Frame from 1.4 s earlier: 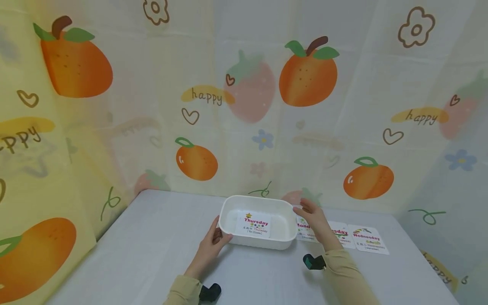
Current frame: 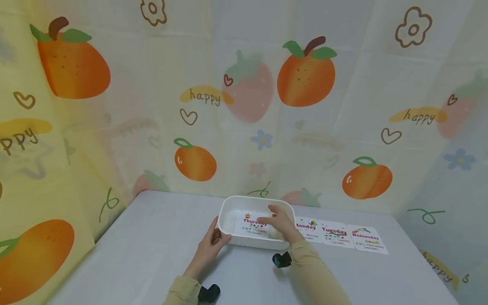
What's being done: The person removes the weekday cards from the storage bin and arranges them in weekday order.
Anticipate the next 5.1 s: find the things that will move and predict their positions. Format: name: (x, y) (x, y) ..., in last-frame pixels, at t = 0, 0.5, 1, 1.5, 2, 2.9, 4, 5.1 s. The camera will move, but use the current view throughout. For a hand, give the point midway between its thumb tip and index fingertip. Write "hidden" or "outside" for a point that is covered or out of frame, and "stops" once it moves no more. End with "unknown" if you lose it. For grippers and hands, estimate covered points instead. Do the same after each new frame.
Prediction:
Thursday flashcard: (255, 224) (255, 224) (255, 224) (255, 225) (256, 224) (257, 223) (260, 218) (272, 224)
right hand: (259, 212) (259, 214) (259, 219) (259, 222) unknown

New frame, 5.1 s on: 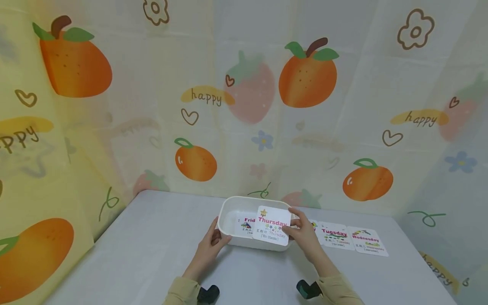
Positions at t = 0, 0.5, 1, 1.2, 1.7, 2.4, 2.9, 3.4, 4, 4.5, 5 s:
Thursday flashcard: (272, 225) (288, 247) (300, 264) (305, 265) (309, 264) stops
right hand: (280, 217) (294, 236) (305, 252) (310, 253) (313, 251) stops

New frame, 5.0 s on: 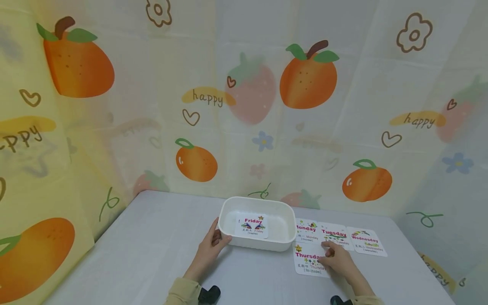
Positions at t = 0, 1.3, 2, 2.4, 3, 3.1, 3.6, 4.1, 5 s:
right hand: (315, 251) (303, 222) (281, 210) (273, 210) (260, 214) (259, 216) (258, 222) stops

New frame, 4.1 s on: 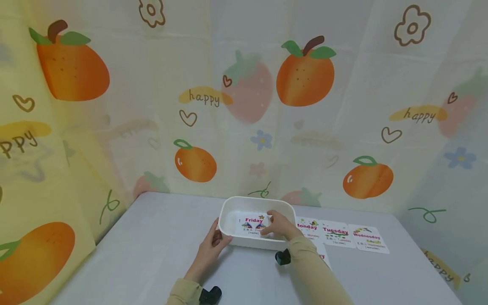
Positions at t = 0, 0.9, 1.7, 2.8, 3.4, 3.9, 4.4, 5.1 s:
Friday flashcard: (254, 225) (254, 224) (254, 226) (256, 221) (262, 213) (268, 206) (285, 207) (315, 224)
right hand: (259, 222) (257, 221) (258, 224) (261, 217) (270, 204) (276, 200) (296, 203) (326, 224)

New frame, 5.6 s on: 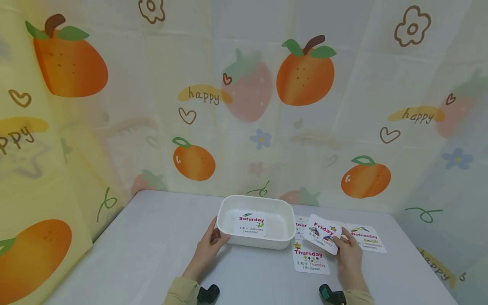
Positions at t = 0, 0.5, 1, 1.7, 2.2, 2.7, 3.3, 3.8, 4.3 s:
Friday flashcard: (323, 233) (328, 239) (337, 247) (342, 257) stops
right hand: (333, 231) (338, 235) (343, 240) (348, 246) stops

